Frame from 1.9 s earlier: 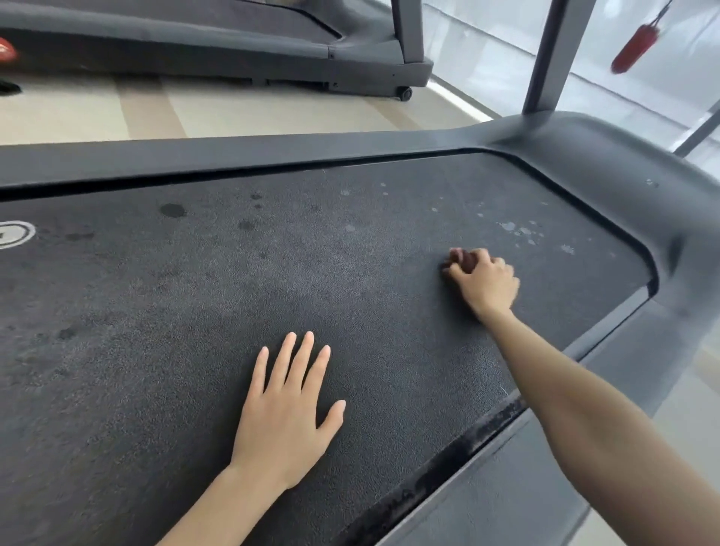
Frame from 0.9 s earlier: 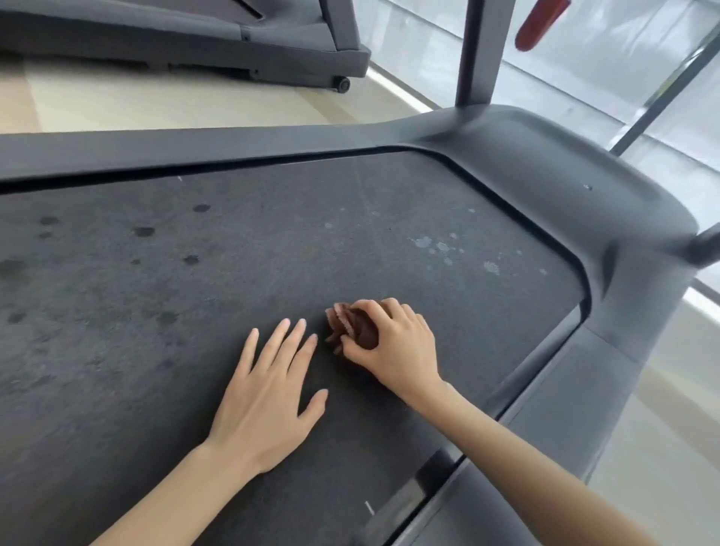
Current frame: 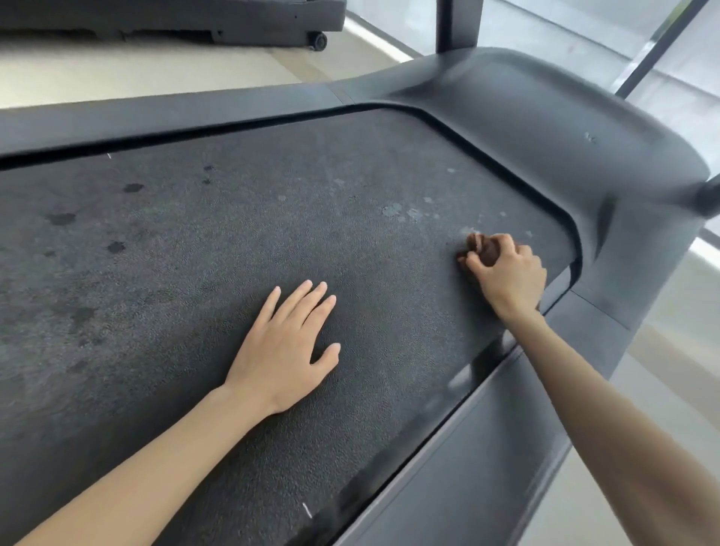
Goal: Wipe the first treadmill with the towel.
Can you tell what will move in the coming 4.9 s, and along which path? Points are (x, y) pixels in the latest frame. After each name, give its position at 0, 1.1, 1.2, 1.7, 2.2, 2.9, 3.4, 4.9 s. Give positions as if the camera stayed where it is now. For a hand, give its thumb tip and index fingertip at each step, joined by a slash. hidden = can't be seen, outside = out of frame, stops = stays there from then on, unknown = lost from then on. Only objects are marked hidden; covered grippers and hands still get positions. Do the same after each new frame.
brown folded towel: (484, 251) (482, 261) (508, 241) (534, 223) (524, 216) (493, 189) (396, 229) outside
left hand: (339, 340)/(334, 289) (418, 330)/(416, 284) (417, 328)/(416, 285) (412, 338)/(409, 303) (410, 342)/(409, 302) (412, 341)/(410, 303) (385, 349)/(392, 306) outside
right hand: (469, 253)/(494, 242) (472, 267)/(487, 246) (493, 243)/(518, 234) (516, 227)/(541, 219) (506, 221)/(528, 210) (478, 193)/(502, 188) (384, 244)/(398, 217) outside

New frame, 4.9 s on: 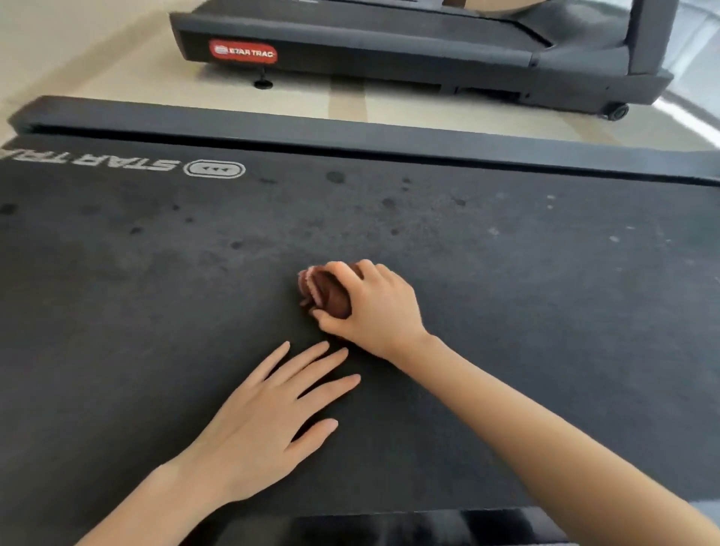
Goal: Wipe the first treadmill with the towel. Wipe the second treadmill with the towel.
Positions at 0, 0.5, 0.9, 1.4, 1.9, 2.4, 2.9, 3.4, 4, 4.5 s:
brown folded towel: (327, 290) (309, 276) (87, 327) (17, 315) outside outside hidden hidden hidden hidden
left hand: (334, 421)/(354, 379) (78, 426)/(121, 377) outside outside outside outside unknown
right hand: (316, 312)/(330, 269) (290, 290)/(315, 261) (60, 355)/(95, 299) outside/(14, 297) outside outside unknown

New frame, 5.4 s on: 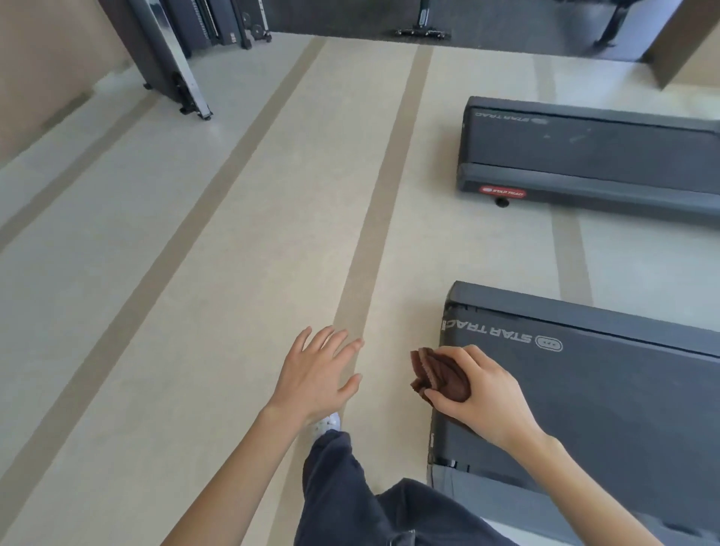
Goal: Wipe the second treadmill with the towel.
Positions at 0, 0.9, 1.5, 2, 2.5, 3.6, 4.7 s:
brown folded towel: (441, 375) (420, 273) (506, 203) (512, 180) (495, 147) (573, 181) (491, 322)
left hand: (358, 371)/(360, 338) (359, 248)/(376, 238) (453, 180)/(471, 178) (489, 156)/(511, 158) (484, 133)/(502, 141) (606, 167)/(618, 182) (514, 317)/(517, 328)
right hand: (425, 394)/(433, 353) (400, 274)/(427, 260) (489, 200)/(514, 197) (498, 174)/(522, 178) (488, 138)/(505, 151) (575, 173)/(580, 190) (496, 317)/(493, 328)

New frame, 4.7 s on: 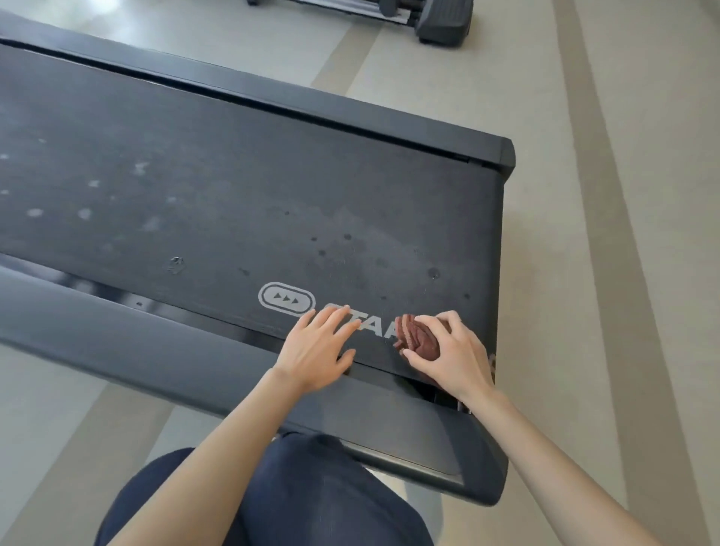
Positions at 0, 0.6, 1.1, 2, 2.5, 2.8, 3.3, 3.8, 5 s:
brown folded towel: (419, 338) (433, 255) (414, 328) (342, 295) (327, 218) (305, 293) (275, 189) (254, 298) (163, 213)
left hand: (349, 354)/(352, 326) (342, 326)/(352, 310) (343, 326)/(351, 311) (291, 311)/(291, 283) (291, 313)/(290, 285) (239, 310)/(238, 289) (233, 317)/(233, 289) (186, 321)/(180, 300) (115, 263)/(104, 234)
right hand: (403, 352)/(416, 323) (419, 259)/(434, 245) (406, 337)/(413, 314) (331, 304)/(333, 277) (313, 227)/(327, 209) (296, 307)/(300, 287) (266, 196)/(276, 181) (242, 312)/(246, 294) (150, 221)/(164, 206)

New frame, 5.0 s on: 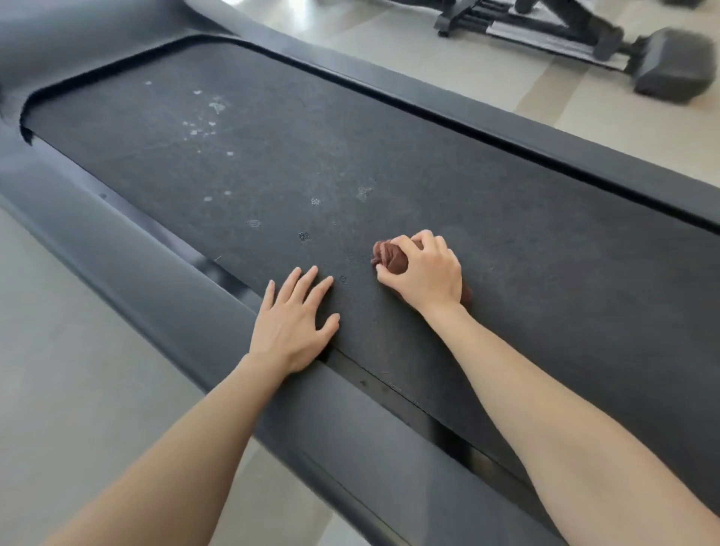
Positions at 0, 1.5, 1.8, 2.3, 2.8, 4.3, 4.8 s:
brown folded towel: (394, 258) (381, 244) (381, 166) (343, 289) (317, 216) (300, 205) (301, 273)
left hand: (335, 311)/(327, 270) (311, 294)/(314, 266) (300, 296)/(308, 273) (281, 283)/(276, 254) (265, 285)/(269, 257) (260, 286)/(268, 257) (240, 274)/(241, 243)
right hand: (380, 265)/(395, 248) (371, 254)/(380, 238) (370, 168)/(386, 158) (330, 299)/(340, 282) (306, 224)/(318, 208) (288, 214)/(298, 198) (289, 287)/(294, 267)

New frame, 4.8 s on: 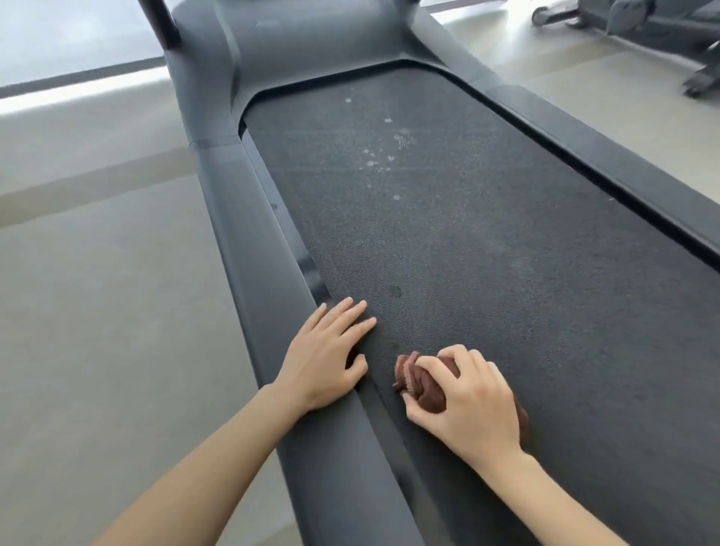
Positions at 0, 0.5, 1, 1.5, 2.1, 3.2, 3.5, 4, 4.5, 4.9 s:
brown folded towel: (428, 382) (392, 239) (398, 383) (380, 325) (361, 257) (350, 295) (352, 256) (409, 265) (441, 169) (493, 238)
left hand: (363, 350)/(376, 312) (325, 288)/(334, 253) (326, 288)/(333, 251) (326, 291)/(333, 255) (312, 252)/(324, 227) (324, 223)/(333, 195) (323, 224)/(334, 196) (317, 216)/(332, 201) stops
right hand: (408, 391)/(423, 369) (375, 242)/(396, 229) (376, 390)/(395, 367) (361, 333)/(382, 316) (347, 263)/(365, 251) (336, 303)/(344, 283) (337, 260)/(351, 247) (393, 266)/(414, 259) (427, 169)/(446, 161) (478, 245)/(494, 228)

